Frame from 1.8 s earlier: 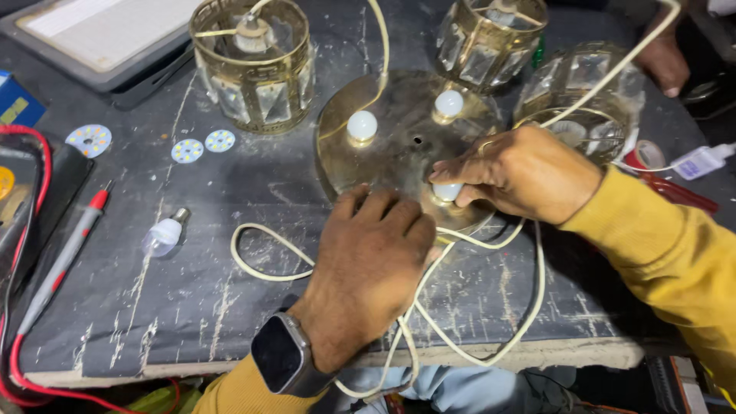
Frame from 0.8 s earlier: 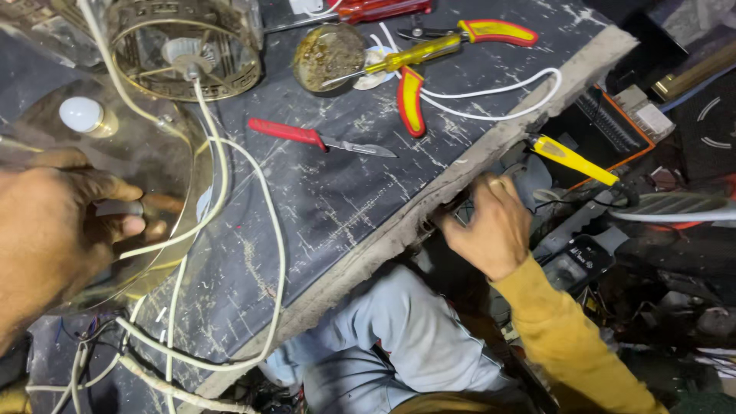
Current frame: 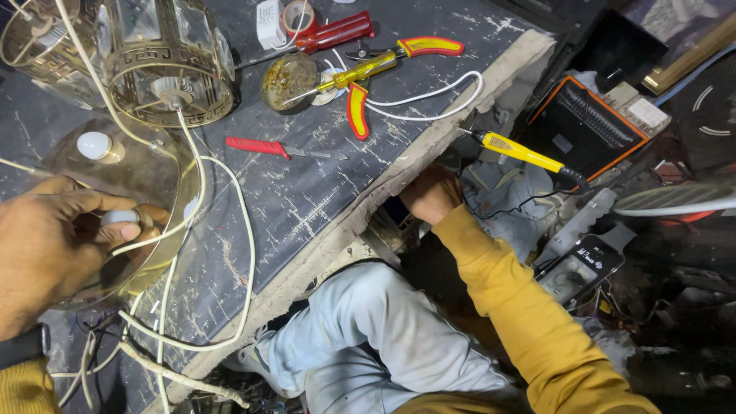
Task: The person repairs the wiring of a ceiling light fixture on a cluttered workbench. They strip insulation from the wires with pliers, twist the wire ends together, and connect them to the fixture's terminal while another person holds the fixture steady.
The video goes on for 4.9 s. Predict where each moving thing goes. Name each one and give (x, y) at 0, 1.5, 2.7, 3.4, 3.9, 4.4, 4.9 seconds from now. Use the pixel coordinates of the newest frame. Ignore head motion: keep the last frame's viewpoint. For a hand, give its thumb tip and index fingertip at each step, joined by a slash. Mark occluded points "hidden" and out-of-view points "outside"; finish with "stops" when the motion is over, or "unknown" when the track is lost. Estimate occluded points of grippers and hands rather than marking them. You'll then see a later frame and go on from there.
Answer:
small white round bulb: (120, 220) (119, 221) (126, 199) (120, 198) stops
smartphone: (398, 212) (456, 228) hidden hidden hidden hidden hidden
left hand: (136, 231)/(138, 205) (145, 214)/(152, 200) (153, 195)/(141, 174) (116, 179)/(121, 155) outside outside (3, 209)/(19, 207)
right hand: (389, 174)/(386, 163) (461, 272)/(448, 228) (291, 410)/(275, 380) (212, 365)/(202, 339) (123, 158)/(104, 143) (26, 90)/(21, 80) (109, 127)/(85, 114)

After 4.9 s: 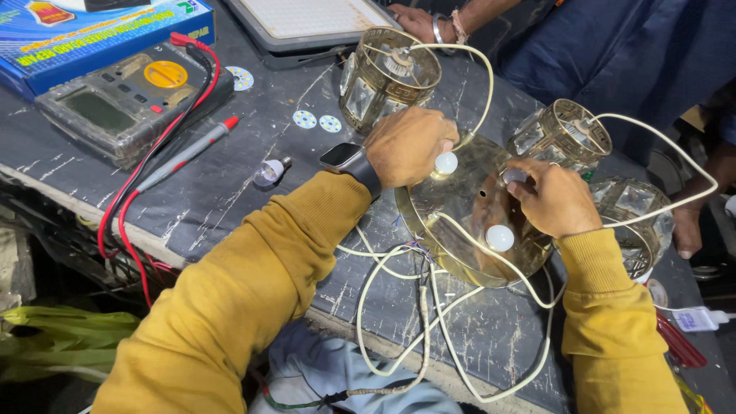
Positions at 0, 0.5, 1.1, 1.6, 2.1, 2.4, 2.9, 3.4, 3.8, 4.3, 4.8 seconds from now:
round brass fixture base: (477, 207) (479, 213) (523, 200) (535, 187) (558, 182) (548, 183) (521, 203) (468, 216) stops
small white round bulb: (499, 238) (499, 238) (554, 202) (572, 191) (590, 183) (580, 186) (550, 205) (526, 234) (506, 259) stops
thin blue and black wires: hidden hidden hidden hidden hidden (534, 233) (548, 294) (512, 328) (544, 360) (554, 368) (552, 366)
white fixture cable: (425, 265) (425, 265) (441, 272) (443, 264) (398, 267) stops
left hand: (448, 148)/(445, 152) (483, 201)/(462, 192) (553, 166)/(555, 149) (576, 152)/(578, 136) (604, 146)/(600, 125) (584, 148)/(576, 128) (538, 174)/(538, 158) (512, 278)/(534, 259) (527, 359)/(532, 349) (543, 370)/(540, 363) (540, 371)/(539, 364)
right hand: (511, 185)/(509, 162) (517, 297)/(532, 259) (561, 298)/(580, 284) (546, 258)/(519, 238) (530, 206)/(535, 198) (539, 212)/(539, 202) (553, 314)/(537, 314) (536, 361)/(532, 343) (546, 371)/(549, 357) (660, 405)/outside (678, 401)/(686, 380)

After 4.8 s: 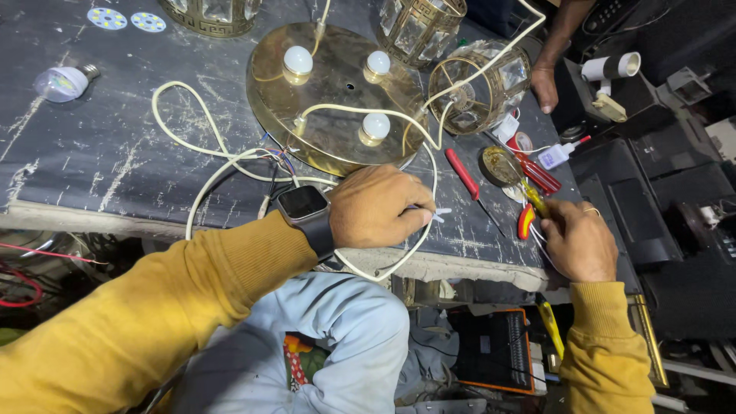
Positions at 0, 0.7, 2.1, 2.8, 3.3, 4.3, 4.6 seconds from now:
red and yellow pliers: (531, 216) (528, 217) (449, 231) (467, 234) (448, 230) (444, 245) (438, 236)
yellow screwdriver: (532, 197) (486, 185) stops
thin blue and black wires: (435, 213) (432, 204) (431, 178) (431, 185) (431, 186) (430, 194) (425, 193)
left hand: (425, 219)/(426, 216) (427, 207)/(418, 199) (427, 181)/(419, 183) (423, 190)/(422, 199) (426, 192)/(421, 196) (420, 194)/(426, 192) (418, 196)/(420, 193)
right hand: (545, 222)/(549, 205) (501, 230)/(553, 202) (472, 261)/(440, 220) (474, 278)/(466, 217) (457, 275)/(452, 211) (443, 277)/(458, 212) (438, 272)/(451, 209)

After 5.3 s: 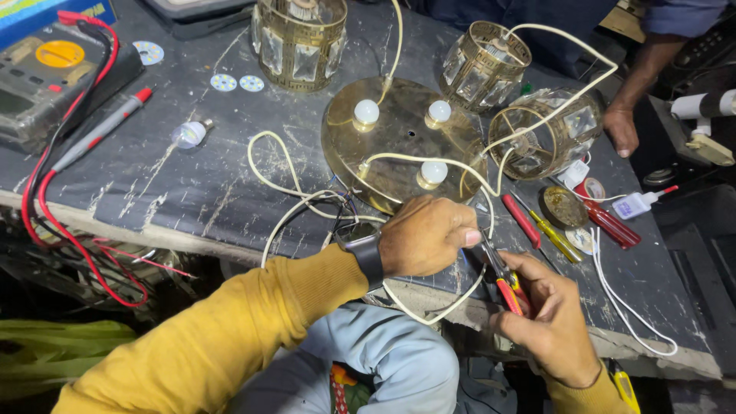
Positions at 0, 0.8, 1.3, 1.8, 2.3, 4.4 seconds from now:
red and yellow pliers: (504, 282) (534, 306) (486, 281) (485, 272) (503, 282) hidden
thin blue and black wires: (481, 235) (483, 218) (480, 224) (478, 220) (475, 226) (440, 238)
white fixture cable: (333, 198) (333, 198) (333, 198) (333, 198) (333, 198) (348, 202)
left hand: (475, 236)/(467, 236) (472, 224)/(477, 231) (470, 219)/(477, 222) (469, 219)/(476, 219) (468, 226)/(464, 228) (344, 170)/(326, 161)
right hand: (500, 322)/(496, 263) (501, 334)/(533, 273) (458, 303)/(499, 249) (462, 294)/(491, 244) (507, 291)/(523, 251) (466, 235)/(493, 204)

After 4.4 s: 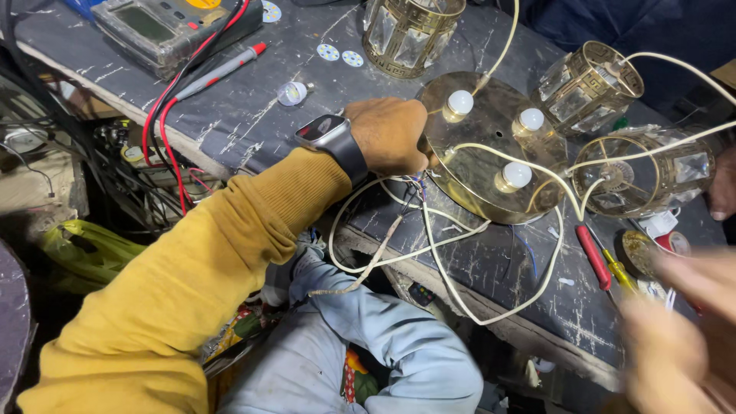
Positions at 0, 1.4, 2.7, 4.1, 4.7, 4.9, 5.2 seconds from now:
round brass fixture base: (492, 147) (490, 109) (550, 89) (578, 97) (570, 109) stops
thin blue and black wires: (523, 251) (523, 251) (523, 251) (554, 165) (544, 202) (538, 198) (554, 171)
white fixture cable: (416, 195) (409, 183) (418, 230) stops
left hand: (421, 163)/(404, 151) (401, 179)/(401, 167) (526, 107)/(515, 103) (555, 120)/(552, 115) (528, 142)/(519, 143) (524, 149)/(515, 150) (527, 151)/(524, 151)
right hand: (552, 255)/(597, 229) (456, 165)/(446, 159) (573, 152)/(582, 138) (579, 178)/(594, 167) (553, 205)/(550, 186) (553, 189)/(541, 184) (556, 180)/(547, 183)

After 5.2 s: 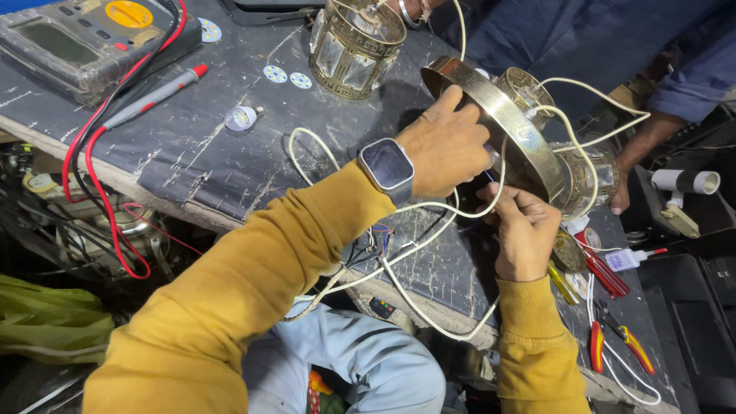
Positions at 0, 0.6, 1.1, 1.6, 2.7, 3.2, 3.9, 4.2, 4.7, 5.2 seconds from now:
round brass fixture base: (495, 129) (504, 130) (514, 131) stops
thin blue and black wires: (490, 184) (490, 230) (501, 205) (543, 203) (534, 191) (535, 188) (541, 204) (544, 211) (548, 215) (543, 197)
left hand: (465, 167)/(463, 167) (531, 195)/(527, 168) (504, 193)/(523, 184) (522, 204)/(524, 197) (517, 213)/(515, 207) (523, 209)/(518, 204) (550, 206)/(558, 185) (527, 207)/(530, 200) (516, 212)/(530, 213) (526, 208)/(521, 203)
right hand: (491, 190)/(483, 193) (506, 200)/(497, 206) (510, 202)/(500, 206) (559, 252)/(570, 236) (540, 212)/(557, 200) (529, 215)/(580, 222) (553, 217)/(605, 240) (550, 219)/(602, 234) (547, 224)/(570, 212) (542, 207)/(546, 203)

